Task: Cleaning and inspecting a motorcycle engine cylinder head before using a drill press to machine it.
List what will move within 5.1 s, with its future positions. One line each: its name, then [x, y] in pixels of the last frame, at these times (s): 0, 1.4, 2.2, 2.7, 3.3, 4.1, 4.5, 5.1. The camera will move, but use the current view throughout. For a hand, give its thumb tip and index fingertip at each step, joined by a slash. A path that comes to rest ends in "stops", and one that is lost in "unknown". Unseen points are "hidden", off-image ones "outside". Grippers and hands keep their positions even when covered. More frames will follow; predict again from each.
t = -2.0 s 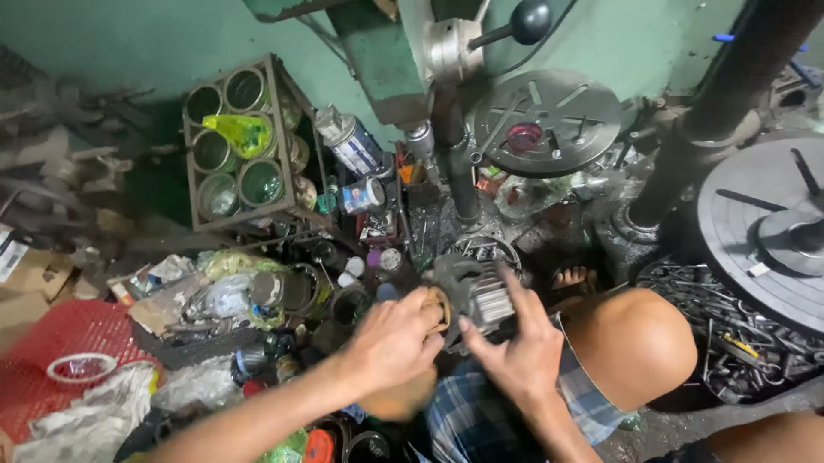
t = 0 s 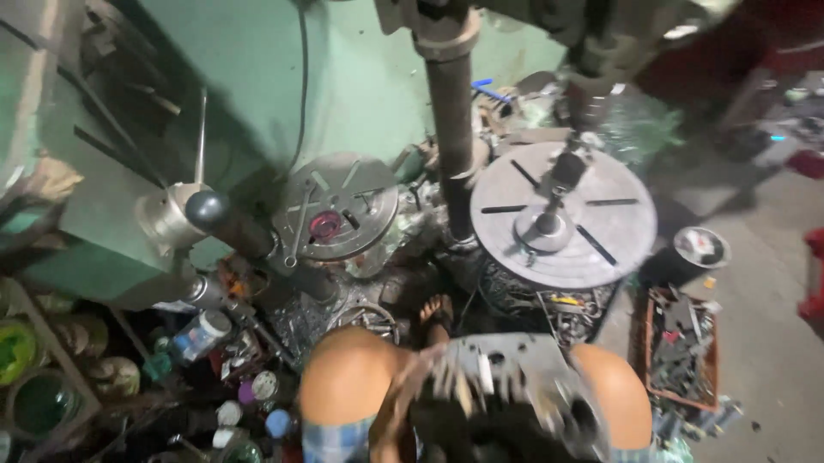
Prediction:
finned aluminium cylinder head: [496, 399] [297, 377] [401, 413] [386, 417] [370, 415] [351, 422] [370, 405] [323, 361]
left hand: [425, 413]/[426, 351] [274, 384]/[279, 374] [396, 412]/[383, 398] [377, 402]/[371, 390] [346, 383]/[341, 377] [303, 388]/[304, 391] [372, 413]/[359, 388] [295, 387]/[297, 343]
right hand: outside/[515, 414] [316, 374]/[325, 356] [463, 229]/[459, 214] [533, 253]/[557, 223] [362, 214]/[363, 198] [291, 340]/[301, 339] [317, 299]/[315, 317] [337, 292]/[349, 333]

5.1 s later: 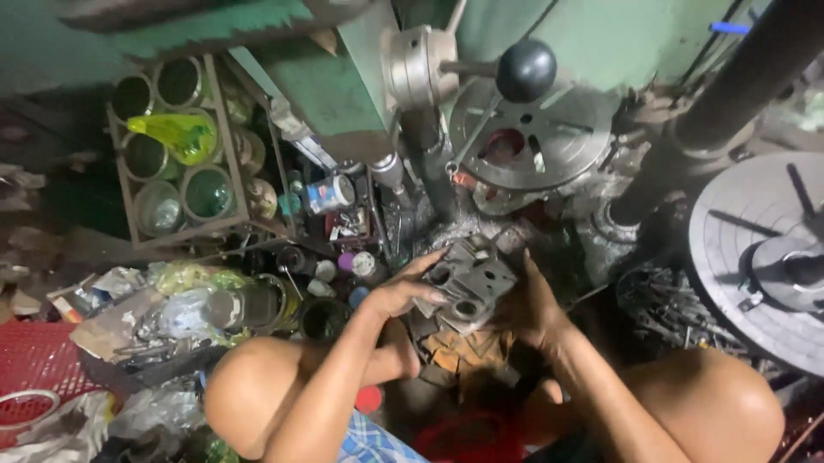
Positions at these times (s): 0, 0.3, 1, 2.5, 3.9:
finned aluminium cylinder head: [465, 286] [492, 292] [482, 306] [427, 347] [434, 335]
left hand: [432, 296]/[442, 253] [502, 343]/[493, 266] [450, 325]/[435, 280] [366, 302]/[409, 304] [346, 323]/[407, 292]
right hand: [520, 229]/[494, 270] [529, 254]/[503, 256] [540, 270]/[503, 265] [404, 338]/[385, 317] [401, 341]/[392, 337]

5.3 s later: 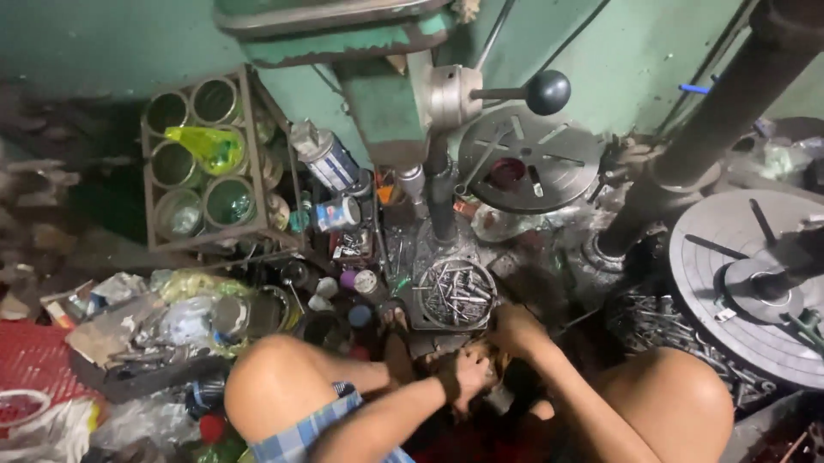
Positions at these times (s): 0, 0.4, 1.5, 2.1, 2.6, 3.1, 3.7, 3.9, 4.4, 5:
finned aluminium cylinder head: hidden [495, 388] [495, 388] [495, 388] [495, 388] [495, 388] [495, 388] [495, 388] [503, 375] [499, 287]
tan oil squeeze bottle: hidden hidden [320, 201] [309, 182] [310, 183] [316, 185] hidden hidden hidden hidden
thin steel engine valve: hidden hidden [416, 263] [380, 223] [378, 223] [378, 223] [503, 204] [555, 196] [611, 184] [604, 280]
thin steel engine valve: hidden hidden hidden hidden hidden hidden hidden [577, 197] [632, 186] [669, 281]
left hand: [462, 412]/[494, 381] [428, 282]/[423, 291] [328, 208]/[313, 195] [330, 193]/[310, 181] [326, 193]/[311, 180] [333, 196]/[314, 182] [421, 303]/[402, 285] [494, 396]/[497, 341] [513, 380]/[501, 351] [473, 321]/[467, 294]
right hand: [493, 330]/[498, 332] [500, 269]/[501, 267] [402, 265]/[401, 255] [372, 231]/[371, 223] [370, 229]/[369, 221] [368, 232]/[366, 225] [507, 234]/[514, 228] [554, 220]/[565, 213] [605, 212]/[612, 197] [628, 330]/[625, 314]

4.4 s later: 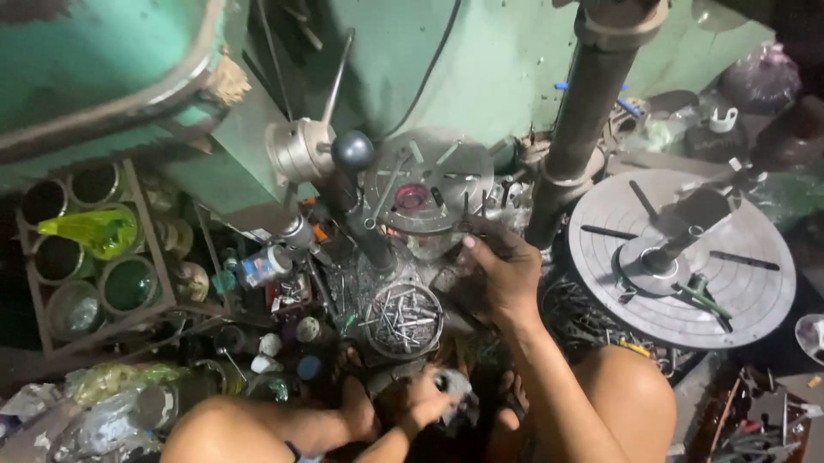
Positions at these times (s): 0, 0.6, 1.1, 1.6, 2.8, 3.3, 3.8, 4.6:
finned aluminium cylinder head: [452, 396] [421, 313] [412, 326] [430, 322] [448, 334] [409, 348] [401, 359] [443, 338]
thin steel engine valve: [466, 210] [457, 315] [414, 352] [409, 370] hidden hidden hidden hidden
thin steel engine valve: [484, 208] [508, 306] [434, 345] [435, 342] [487, 316] [349, 442] [359, 423] hidden
left hand: [459, 400]/[444, 372] [400, 356]/[389, 330] [378, 321]/[407, 330] [375, 328]/[420, 317] [398, 329]/[408, 339] [364, 344]/[386, 347] [338, 346]/[383, 341] [401, 352]/[401, 341]
right hand: [466, 237]/[471, 221] [483, 361]/[480, 344] [413, 392]/[407, 381] [417, 382]/[409, 374] [450, 364]/[462, 334] [384, 449]/[374, 460] [368, 439]/[362, 451] [385, 420]/[380, 422]

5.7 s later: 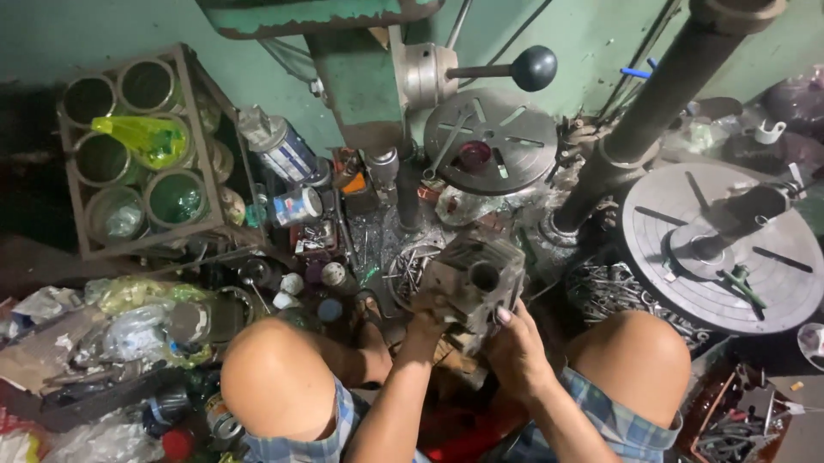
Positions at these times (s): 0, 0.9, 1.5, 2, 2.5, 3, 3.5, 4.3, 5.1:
finned aluminium cylinder head: [474, 286] [515, 270] [541, 260] [559, 256] [548, 257] [546, 256] [532, 273] [518, 282] [544, 244]
left hand: [438, 300]/[428, 283] [497, 306]/[491, 245] [540, 314]/[535, 268] [511, 183]/[509, 161] [499, 165]/[482, 159] [497, 166]/[478, 158] [561, 244]/[566, 237] [520, 277]/[528, 258] [526, 255]/[501, 209]
right hand: [498, 310]/[484, 284] [542, 252]/[526, 256] [561, 256]/[548, 258] [586, 257]/[571, 253] [576, 254]/[561, 250] [573, 256]/[561, 255] [564, 251]/[547, 258] [537, 256]/[513, 273] [571, 256]/[578, 241]

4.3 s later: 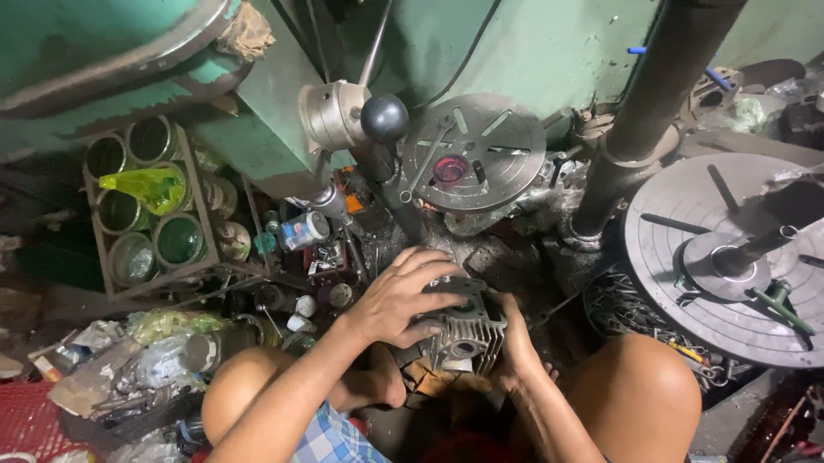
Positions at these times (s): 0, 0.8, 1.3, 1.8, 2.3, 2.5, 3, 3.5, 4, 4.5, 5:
finned aluminium cylinder head: [461, 325] [482, 284] [463, 294] [490, 285] [511, 287] [523, 282] [541, 284] [531, 284] [523, 287] [509, 294] [496, 295]
left hand: [439, 330]/[464, 301] [433, 310]/[436, 246] [416, 250]/[423, 240] [502, 334]/[489, 290] [522, 339]/[509, 288] [511, 308]/[498, 242] [463, 194]/[450, 171] [467, 188]/[452, 171] [474, 191]/[454, 170] [494, 295]/[517, 276] [476, 302]/[505, 268]
right hand: [493, 290]/[469, 309] [515, 297]/[538, 272] [504, 290]/[473, 279] [524, 297]/[502, 279] [535, 302]/[509, 278] [551, 299]/[533, 281] [566, 291]/[546, 287] [573, 299]/[533, 269] [569, 302]/[525, 278] [546, 298]/[509, 278] [538, 296]/[497, 280]

